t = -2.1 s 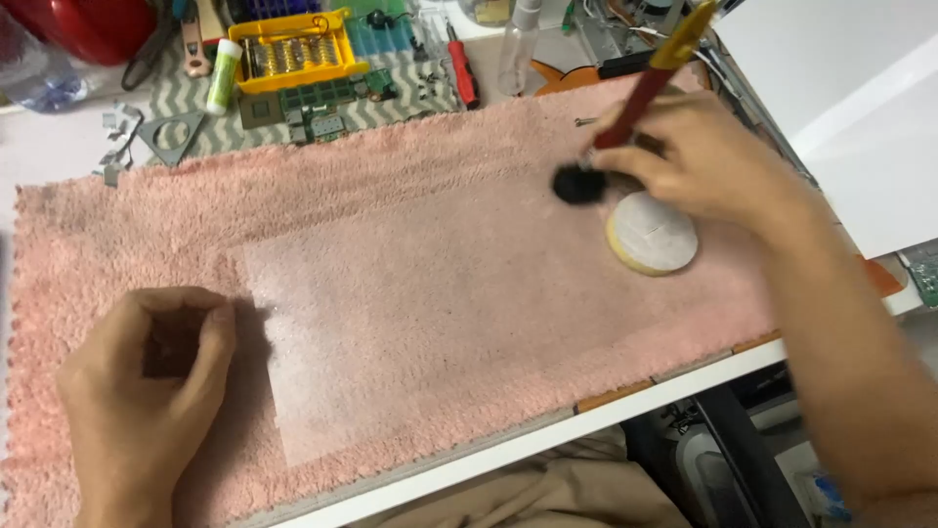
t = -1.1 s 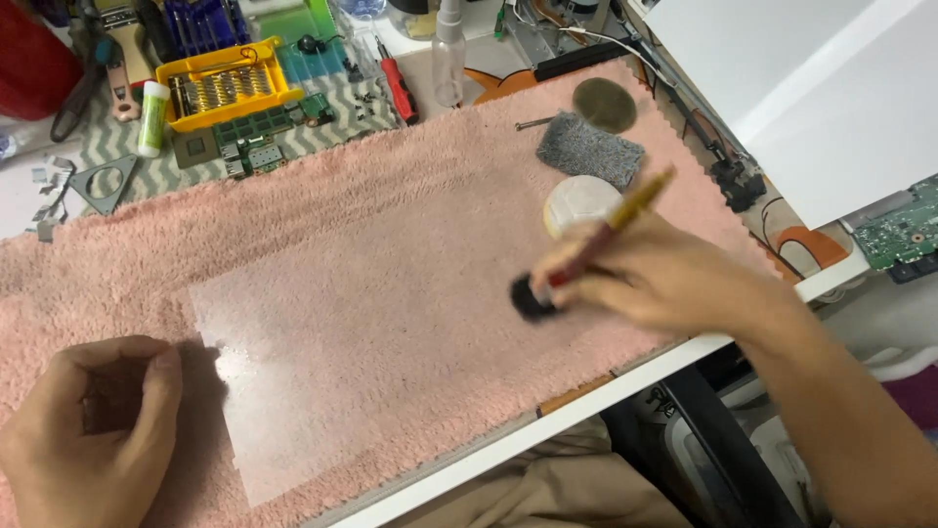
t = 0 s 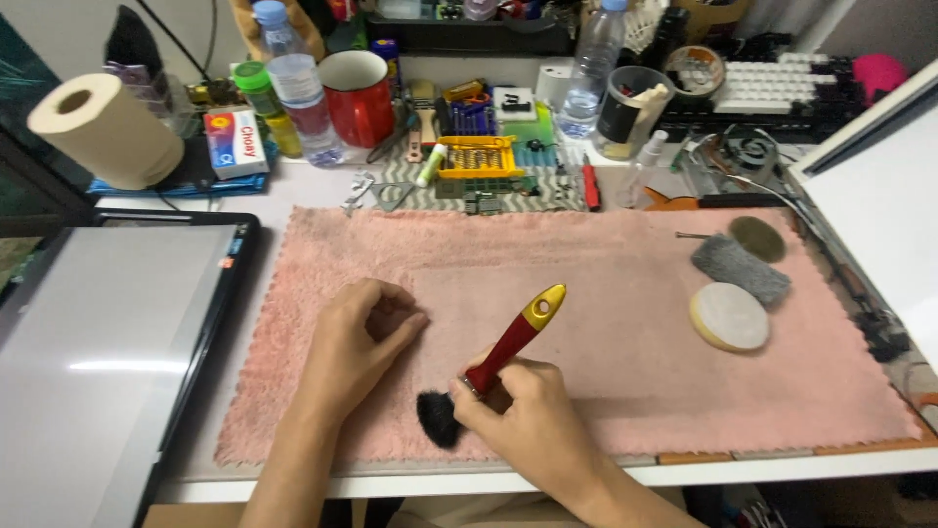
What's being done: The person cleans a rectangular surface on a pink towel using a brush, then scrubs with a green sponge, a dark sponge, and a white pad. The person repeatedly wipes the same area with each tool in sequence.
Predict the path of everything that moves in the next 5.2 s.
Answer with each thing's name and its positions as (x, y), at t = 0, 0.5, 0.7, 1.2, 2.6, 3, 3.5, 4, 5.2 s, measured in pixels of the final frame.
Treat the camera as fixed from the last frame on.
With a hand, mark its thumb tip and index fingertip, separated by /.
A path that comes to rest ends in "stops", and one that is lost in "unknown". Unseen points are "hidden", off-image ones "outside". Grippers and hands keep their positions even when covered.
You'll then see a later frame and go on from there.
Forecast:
red and yellow paintbrush: (495, 359) (790, 355) (743, 334) (566, 340) (671, 273) (541, 294) (644, 256) (668, 263) (595, 207)
clear rectangular plastic sheet: (554, 348) (554, 348) (554, 348) (554, 348) (548, 352) (526, 347) (541, 346) (552, 340) (535, 350)
left hand: (425, 322)/(416, 312) (427, 325)/(416, 312) (427, 318)/(417, 309) (419, 314)/(413, 309) (409, 300)/(416, 294) (406, 299)/(410, 291) (416, 302)/(418, 294) (439, 333)/(419, 293) (411, 349)/(385, 298)
right hand: (457, 388)/(464, 396) (739, 381)/(736, 390) (681, 352)/(683, 341) (531, 359)/(533, 350) (615, 297)/(621, 288) (508, 316)/(507, 322) (586, 281)/(588, 280) (627, 286)/(627, 282) (540, 232)/(534, 237)

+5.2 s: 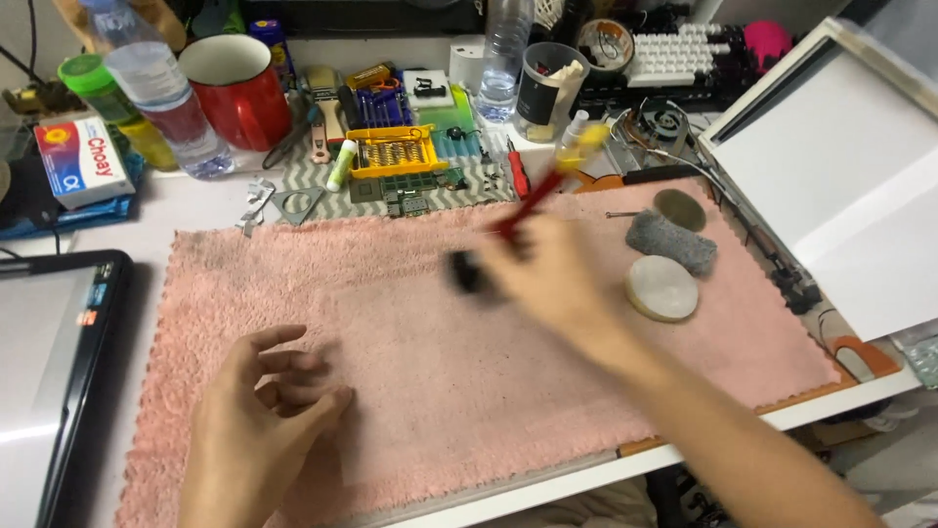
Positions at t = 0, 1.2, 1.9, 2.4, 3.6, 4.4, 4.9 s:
red and yellow paintbrush: (528, 208) (573, 199) (554, 213) stops
clear rectangular plastic sheet: (484, 367) (506, 353) stops
round olive-green sponge pad: (679, 210) (679, 210) (683, 202) (636, 188) (356, 309) (352, 307) (358, 319)
left hand: (344, 392)/(306, 337) (439, 395)/(451, 394) (462, 405)/(468, 407) (340, 383)/(340, 366) (368, 367)/(313, 259) (363, 368)/(298, 256) (361, 359)/(340, 282)
right hand: (473, 240)/(467, 245) (584, 210)/(590, 210) (678, 214)/(670, 184) (631, 187)/(633, 167) (358, 347)/(332, 320) (348, 339)/(320, 312) (358, 359)/(327, 324)

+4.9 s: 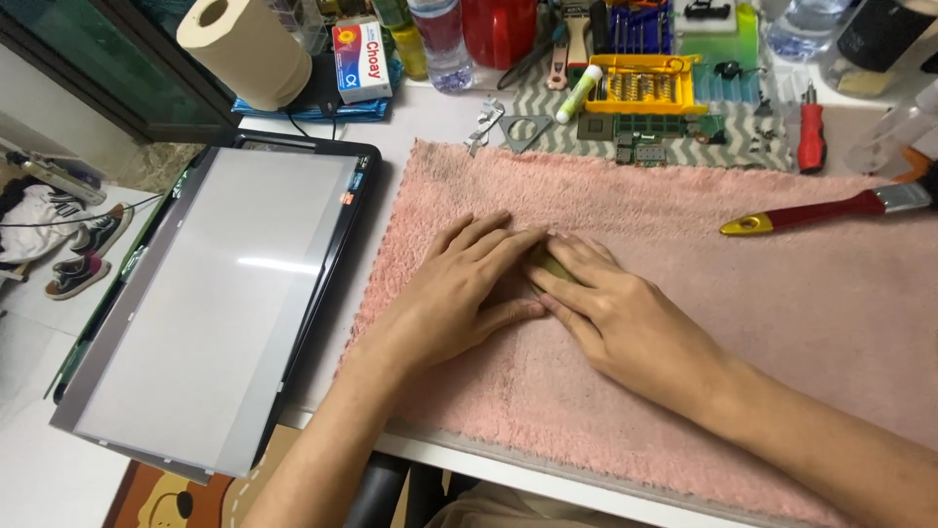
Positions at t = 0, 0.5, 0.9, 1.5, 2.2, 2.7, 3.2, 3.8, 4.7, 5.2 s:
round olive-green sponge pad: (554, 270) (545, 339) (554, 402) (587, 283) (620, 337) (630, 292) (632, 417) (685, 327) (694, 267) (712, 431)
left hand: (549, 312)/(546, 227) (539, 282)/(554, 249) (541, 306)/(559, 246) (543, 310)/(556, 258) (534, 299)/(578, 250) (585, 309)/(599, 256) (579, 304)/(598, 250) (638, 314)/(639, 255) (644, 306)/(643, 248) (625, 314)/(638, 264)
right hand: (544, 310)/(522, 265) (543, 383)/(507, 345) (549, 471)/(511, 423) (570, 322)/(548, 274) (610, 376)/(576, 318) (611, 316)/(592, 269) (624, 457)/(603, 376) (665, 356)/(644, 308) (672, 290)/(657, 237) (691, 468)/(676, 404)

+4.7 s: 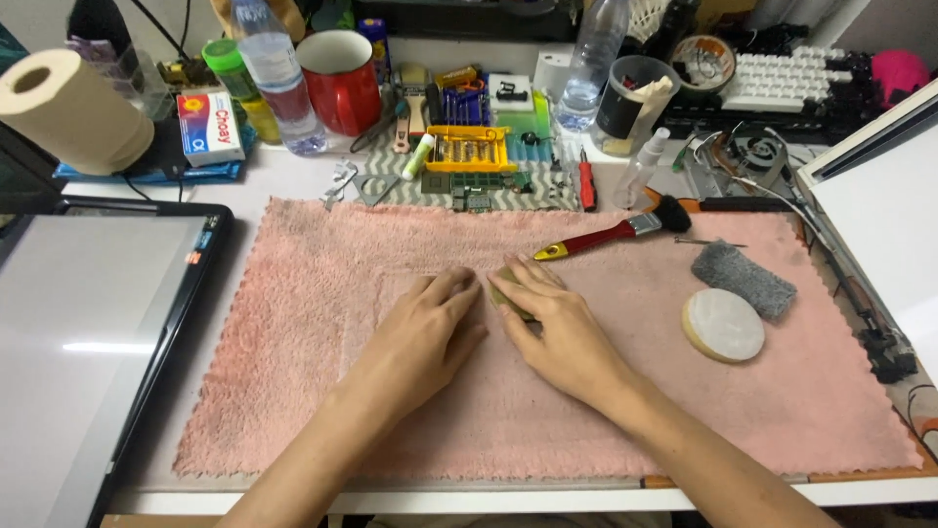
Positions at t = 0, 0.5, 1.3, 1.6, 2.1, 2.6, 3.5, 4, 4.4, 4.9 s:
round olive-green sponge pad: (517, 290) (542, 422) (573, 399) (589, 369) (601, 349) (618, 287) (390, 437) (562, 406) (648, 391) (374, 418)
left hand: (483, 327)/(478, 280) (474, 338)/(480, 294) (522, 333)/(516, 296) (519, 323)/(527, 306) (561, 338)/(556, 291) (557, 344)/(558, 299) (369, 369)/(377, 320) (370, 389)/(379, 317) (357, 406)/(369, 336) (366, 485)/(331, 314)
right hand: (505, 312)/(489, 269) (531, 459)/(513, 405) (560, 435)/(540, 381) (576, 395)/(557, 352) (586, 372)/(569, 332) (601, 299)/(595, 271) (375, 487)/(344, 448) (553, 452)/(528, 413) (642, 415)/(617, 368) (356, 454)/(332, 428)

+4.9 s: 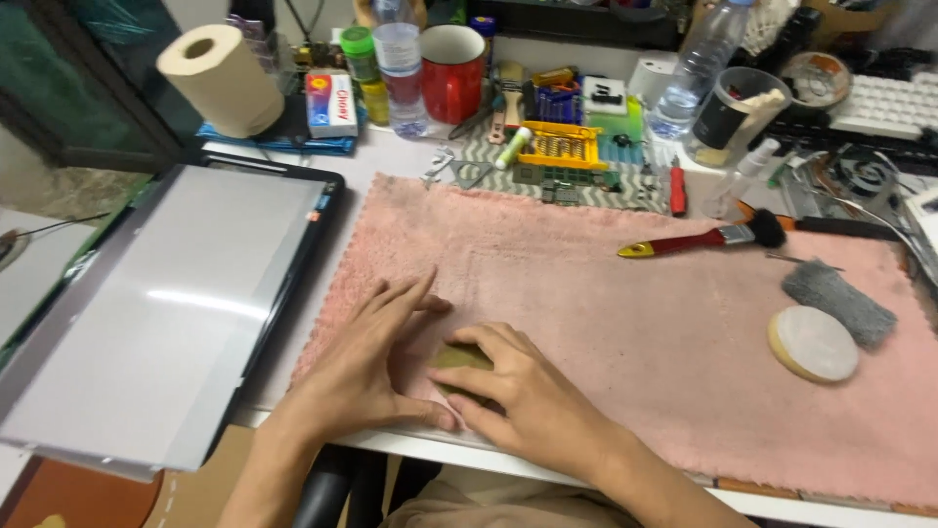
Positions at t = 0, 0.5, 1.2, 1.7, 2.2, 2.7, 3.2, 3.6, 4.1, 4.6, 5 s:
round olive-green sponge pad: (465, 373) (729, 367) (519, 335) (659, 325) (545, 308) (625, 298) (507, 281) (707, 287) (644, 285) (507, 256) (469, 267)
left hand: (453, 430)/(438, 273) (454, 420)/(430, 266) (464, 400)/(445, 266) (466, 378)/(453, 246) (462, 379)/(449, 241) (469, 346)/(455, 269) (461, 343)/(432, 323) (461, 344)/(432, 327) (467, 316)/(451, 299) (458, 332)/(451, 302) (455, 342)/(441, 274)
right hand: (447, 402)/(428, 376) (714, 393)/(688, 364) (504, 364)/(482, 335) (639, 343)/(617, 307) (531, 334)/(508, 310) (607, 311)/(594, 279) (499, 301)/(478, 279) (695, 304)/(670, 282) (706, 232)/(641, 238) (513, 271)/(503, 241) (482, 286)/(451, 250)

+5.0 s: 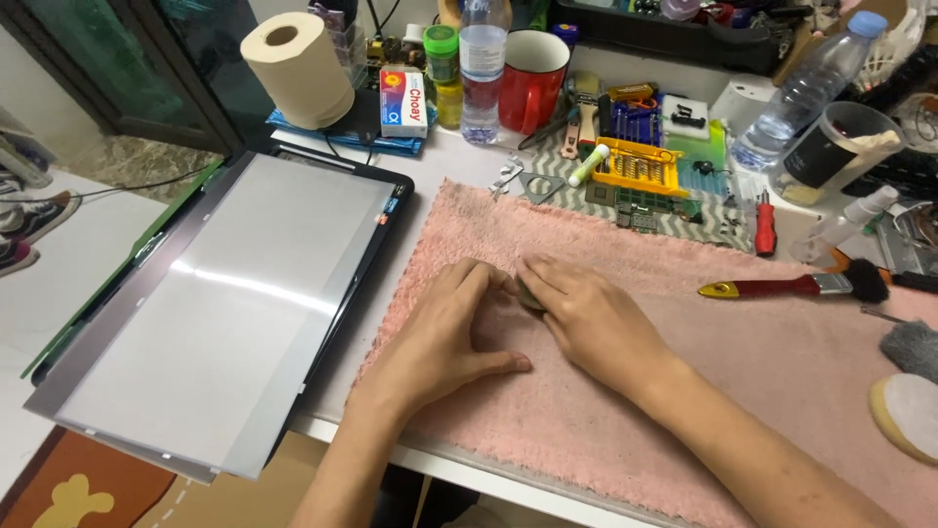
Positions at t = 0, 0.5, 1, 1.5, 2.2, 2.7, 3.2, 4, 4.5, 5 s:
round olive-green sponge pad: (536, 290) (531, 296) (532, 308) (529, 324) (513, 424) (590, 292) (569, 377) (619, 320) (616, 468) (663, 321)
left hand: (523, 374)/(515, 299) (534, 356)/(533, 260) (536, 358)/(535, 252) (535, 364)/(534, 275) (544, 340)/(543, 298) (545, 329)/(559, 293) (542, 328)/(558, 295) (597, 336)/(604, 294) (593, 336)/(602, 292) (632, 354)/(634, 306)
right hand: (549, 312)/(519, 271) (536, 324)/(518, 284) (538, 336)/(518, 297) (542, 350)/(512, 309) (564, 470)/(489, 413) (636, 330)/(567, 272) (605, 431)/(543, 365) (663, 370)/(592, 310) outside/(589, 464) (642, 346)/(628, 299)

